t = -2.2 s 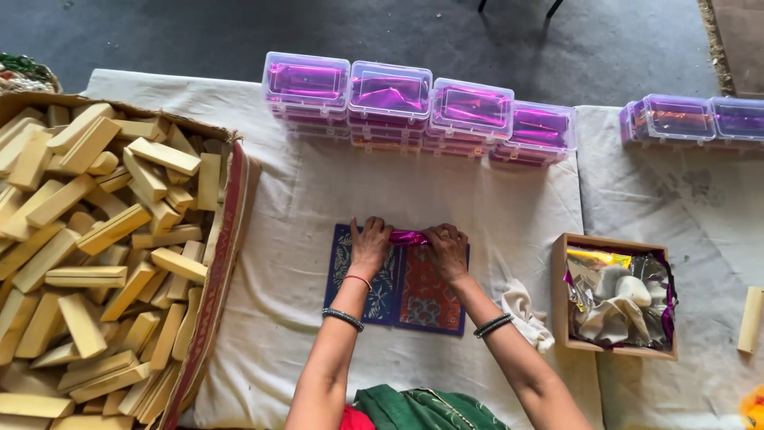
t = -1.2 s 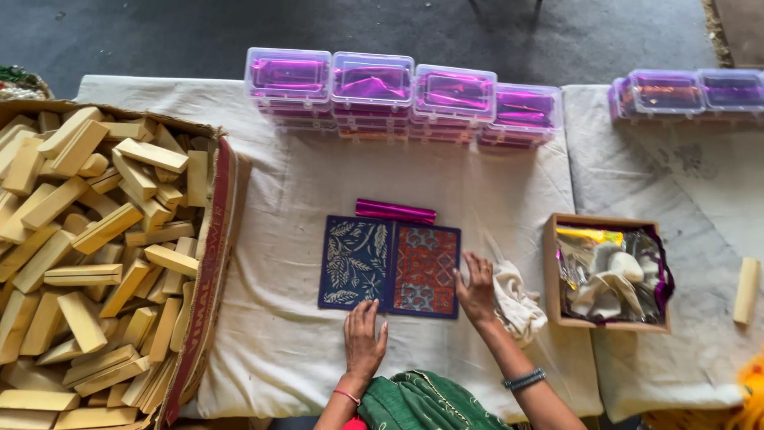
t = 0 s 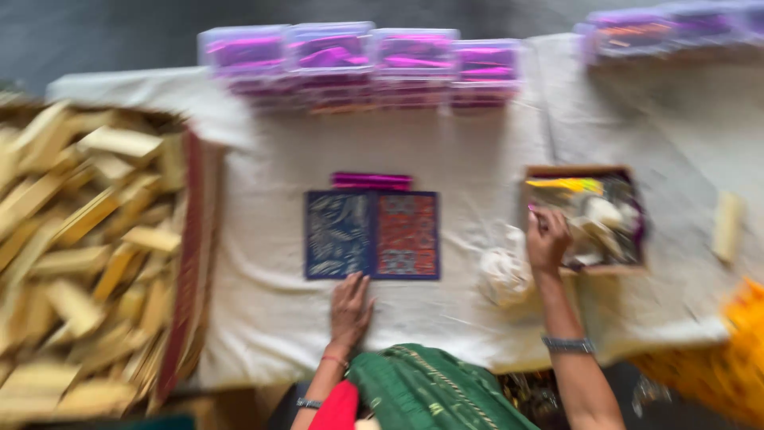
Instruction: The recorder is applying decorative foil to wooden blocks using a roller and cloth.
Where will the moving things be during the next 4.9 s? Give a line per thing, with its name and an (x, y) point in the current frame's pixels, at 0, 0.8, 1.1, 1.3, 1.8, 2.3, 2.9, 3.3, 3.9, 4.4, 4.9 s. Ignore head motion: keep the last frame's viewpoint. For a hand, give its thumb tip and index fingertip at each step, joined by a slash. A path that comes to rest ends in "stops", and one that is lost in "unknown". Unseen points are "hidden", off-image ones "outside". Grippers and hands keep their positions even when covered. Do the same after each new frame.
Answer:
white cloth: (504, 268) (504, 258) (507, 255) (505, 254) (504, 253) (506, 251) (502, 255) (513, 251) (460, 231) (380, 248) (381, 219)
plain wooden block: (163, 287) (163, 287) (163, 287) (163, 287) (163, 287) (163, 287) (149, 292) (266, 264) (375, 237) (378, 231) (373, 245)
left hand: (373, 298)/(365, 275) (37, 345)/(18, 345) (132, 347)/(105, 325) (168, 314)/(134, 294) (176, 299)/(138, 274) (187, 283)/(167, 252) (173, 277)/(153, 267) (257, 240)/(262, 227) (384, 255)/(362, 230) (375, 268)/(368, 250) (384, 264)/(368, 249)
right hand: (534, 216)/(535, 211) (487, 276)/(506, 256) (494, 274)/(506, 259) (492, 272)/(503, 256) (491, 269)/(503, 257) (494, 267)/(506, 255) (490, 270)/(499, 255) (504, 265)/(508, 252) (454, 244)/(459, 232) (384, 273)/(375, 258) (385, 234)/(377, 217)

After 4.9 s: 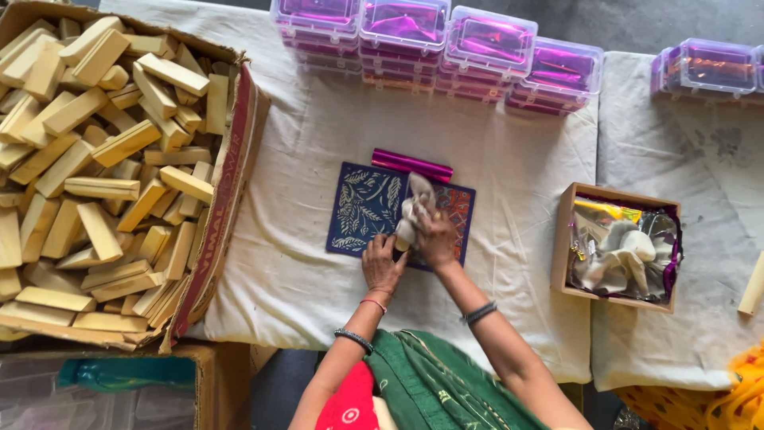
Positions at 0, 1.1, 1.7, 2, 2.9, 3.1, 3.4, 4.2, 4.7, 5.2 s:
white cloth: (414, 209) (432, 215) (419, 234) (412, 233) (410, 234) (405, 270) (405, 251) (408, 230) (432, 225) (385, 263)
plain wooden block: (405, 234) (426, 225) (417, 222) (411, 228) (402, 233) (401, 234) (416, 233) (403, 244) (396, 250) (389, 233)
left hand: (408, 255)/(396, 237) (421, 240)/(414, 220) (401, 236)/(406, 213) (380, 228)/(404, 209) (391, 228)/(408, 221) (382, 224)/(398, 224) (403, 236)/(415, 235) (410, 235)/(417, 230) (388, 231)/(402, 233) (377, 221)/(397, 225)
right hand: (417, 225)/(412, 207) (436, 228)/(435, 212) (416, 259)/(415, 238) (407, 262)/(407, 246) (409, 260)/(421, 242) (407, 288)/(409, 265) (412, 252)/(423, 225) (408, 237)/(416, 211) (446, 217)/(445, 202) (388, 286)/(394, 264)

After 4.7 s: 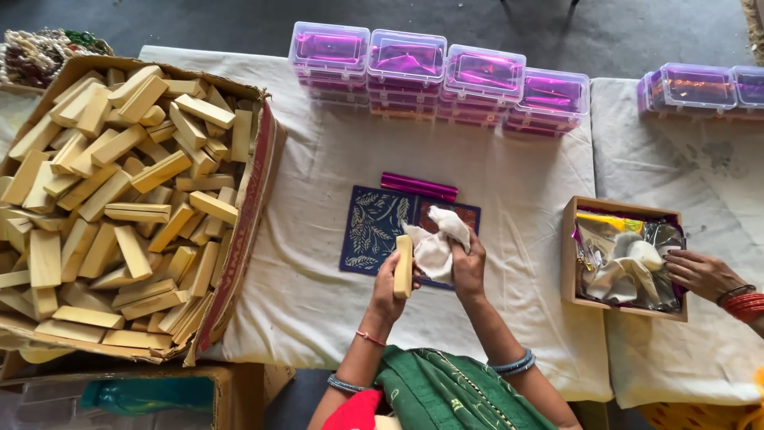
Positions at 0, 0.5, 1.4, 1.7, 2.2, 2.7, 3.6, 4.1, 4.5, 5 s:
white cloth: (438, 244) (395, 279) (442, 241) (411, 245) (409, 257) (417, 248) (431, 239) (405, 281) (424, 268) (406, 239)
plain wooden block: (403, 265) (397, 249) (405, 258) (406, 256) (407, 253) (407, 249) (402, 261) (392, 245) (403, 264) (412, 275)
left hand: (398, 251)/(411, 253) (387, 243)/(405, 246) (394, 241)/(412, 243) (395, 244)/(410, 236) (401, 251)/(417, 253) (401, 250)/(417, 246) (392, 241)/(407, 245) (377, 238)/(394, 239) (393, 245)/(412, 244) (402, 247)/(420, 247)
right hand: (451, 236)/(449, 221) (398, 303)/(403, 280) (455, 240)/(453, 226) (412, 271)/(417, 246) (415, 248)/(414, 230) (423, 239)/(428, 220) (438, 229)/(434, 217) (420, 296)/(419, 275) (433, 278)/(431, 260) (412, 234)/(413, 237)

